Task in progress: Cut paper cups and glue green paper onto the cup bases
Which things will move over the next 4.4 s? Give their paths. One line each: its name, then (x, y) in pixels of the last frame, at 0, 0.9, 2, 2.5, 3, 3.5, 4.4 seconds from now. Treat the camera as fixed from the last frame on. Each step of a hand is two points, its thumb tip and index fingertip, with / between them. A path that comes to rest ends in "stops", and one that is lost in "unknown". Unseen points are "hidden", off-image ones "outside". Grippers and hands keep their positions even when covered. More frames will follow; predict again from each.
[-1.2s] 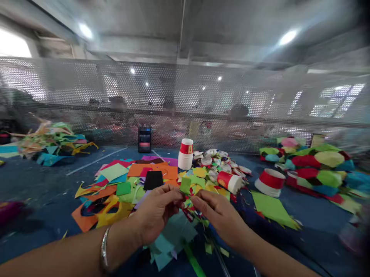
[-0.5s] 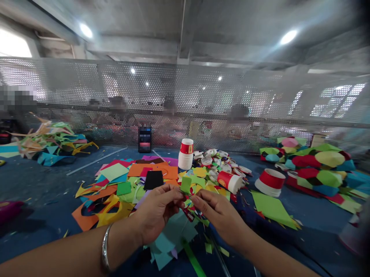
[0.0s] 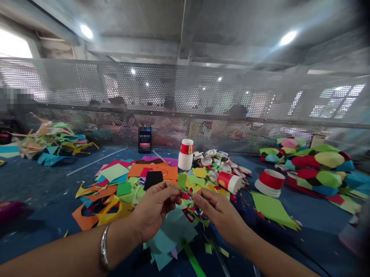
small green paper piece: (182, 182) (187, 198) (187, 201) (187, 203) (189, 205) (188, 204) (184, 199)
scissors: (191, 195) (199, 192) (196, 193) (196, 194) (197, 197) (195, 198) (193, 193)
left hand: (181, 189)/(177, 191) (185, 204)/(183, 199) (185, 207)/(185, 201) (184, 209)/(186, 202) (188, 202)/(188, 204) (188, 208)/(186, 208) (184, 199)/(181, 198)
right hand: (194, 194)/(203, 210) (195, 194)/(197, 197) (193, 196)/(194, 199) (193, 196)/(196, 202) (191, 198)/(197, 206) (190, 201)/(193, 206) (192, 195)/(196, 204)

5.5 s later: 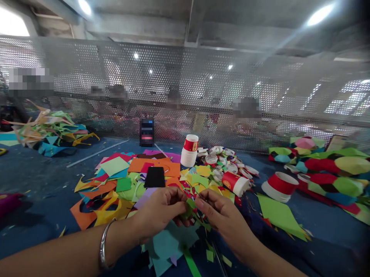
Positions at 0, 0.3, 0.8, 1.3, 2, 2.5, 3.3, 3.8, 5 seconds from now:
small green paper piece: (191, 205) (193, 209) (193, 209) (195, 210) (195, 212) (195, 215) (194, 212) (193, 215) (182, 198)
left hand: (193, 206)/(187, 206) (197, 211)/(192, 209) (197, 212)/(188, 210) (197, 213)/(191, 213) (198, 216)/(192, 216) (198, 217)/(193, 217) (196, 213)/(190, 213) (194, 216)/(193, 214) (183, 196)/(178, 197)
right hand: (196, 199)/(198, 207) (195, 202)/(200, 211) (196, 202)/(201, 210) (198, 200)/(201, 207) (198, 200)/(200, 208) (198, 202)/(202, 210) (197, 202)/(199, 210) (195, 206)/(200, 216) (198, 200)/(202, 207)

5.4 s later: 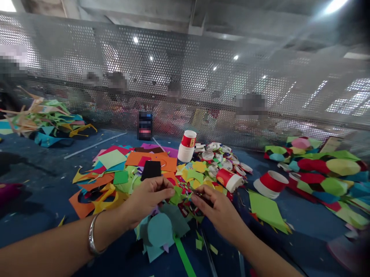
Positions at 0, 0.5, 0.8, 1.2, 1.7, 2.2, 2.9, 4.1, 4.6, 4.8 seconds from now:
small green paper piece: (176, 195) (175, 197) (178, 196) (179, 197) (179, 200) (181, 204) (180, 203) (179, 211) (182, 209) (185, 212)
scissors: (196, 195) (187, 198) (187, 199) (187, 201) (185, 205) (190, 210) (189, 208) (190, 207) (192, 208) (194, 207)
left hand: (177, 191)/(173, 193) (179, 193)/(174, 194) (179, 192)/(173, 193) (180, 196)/(174, 196) (181, 199)/(171, 189) (184, 206)/(174, 193) (183, 207)/(173, 197) (183, 209)/(172, 197) (187, 214)/(178, 197) (188, 217)/(182, 213)
right hand: (192, 197)/(194, 200) (188, 199)/(192, 209) (188, 200)/(191, 210) (187, 201)/(191, 212) (184, 204)/(188, 214) (190, 209)/(198, 224) (191, 209)/(197, 224) (190, 203)/(199, 219) (184, 210)/(191, 218) (186, 209)/(194, 216)

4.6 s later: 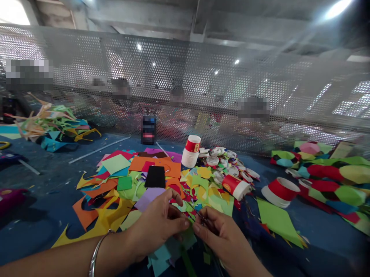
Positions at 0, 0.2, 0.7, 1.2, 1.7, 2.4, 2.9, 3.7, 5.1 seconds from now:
small green paper piece: (188, 219) (191, 223) (187, 210) (189, 212) (189, 212) (189, 214) (188, 214) (192, 221) (189, 211)
left hand: (194, 225)/(184, 206) (196, 229)/(188, 223) (189, 212)/(182, 211) (191, 217)/(185, 217) (192, 217)/(186, 219) (191, 219)/(185, 221) (190, 218)/(184, 219) (193, 227)/(189, 223) (190, 216)/(171, 206)
right hand: (191, 222)/(198, 230) (193, 220)/(201, 228) (200, 211)/(206, 231) (198, 214)/(204, 234) (197, 216)/(204, 235) (197, 217)/(202, 238) (197, 214)/(205, 238) (195, 221)/(203, 233) (197, 215)/(205, 235)

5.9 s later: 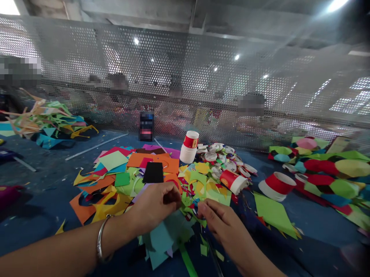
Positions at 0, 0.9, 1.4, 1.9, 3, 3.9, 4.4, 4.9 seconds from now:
small green paper piece: (185, 201) (187, 205) (188, 208) (187, 206) hidden hidden hidden hidden
scissors: (199, 207) (201, 208) (203, 201) (202, 199) (201, 210) (184, 242) (181, 249) (181, 249)
light blue paper circle: (162, 238) (162, 238) (162, 238) (162, 238) (162, 238) (170, 199) (175, 202) (176, 200)
left hand: (180, 205)/(180, 204) (181, 241)/(185, 237) (185, 215)/(184, 206) (186, 211)/(185, 202) (169, 236)/(166, 219) (174, 223)/(175, 190) (180, 220)/(179, 190) (178, 207)/(175, 185)
right hand: (199, 201)/(202, 221) (202, 203)/(208, 220) (205, 201)/(213, 217) (204, 200)/(210, 217) (198, 213)/(207, 222) (189, 248)/(188, 250) (203, 237)/(199, 237) (270, 237)/(256, 215)

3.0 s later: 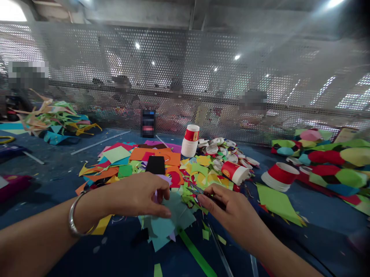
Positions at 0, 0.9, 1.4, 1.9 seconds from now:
scissors: (202, 194) (186, 224) (183, 230) (183, 230)
light blue paper circle: (163, 223) (172, 183) (177, 186) (177, 186)
left hand: (171, 215)/(167, 202) (175, 202)/(176, 175) (181, 199)/(181, 175) (179, 190)/(177, 172)
right hand: (199, 195)/(208, 205) (190, 228)/(189, 231) (205, 217)/(201, 218) (273, 223)/(258, 203)

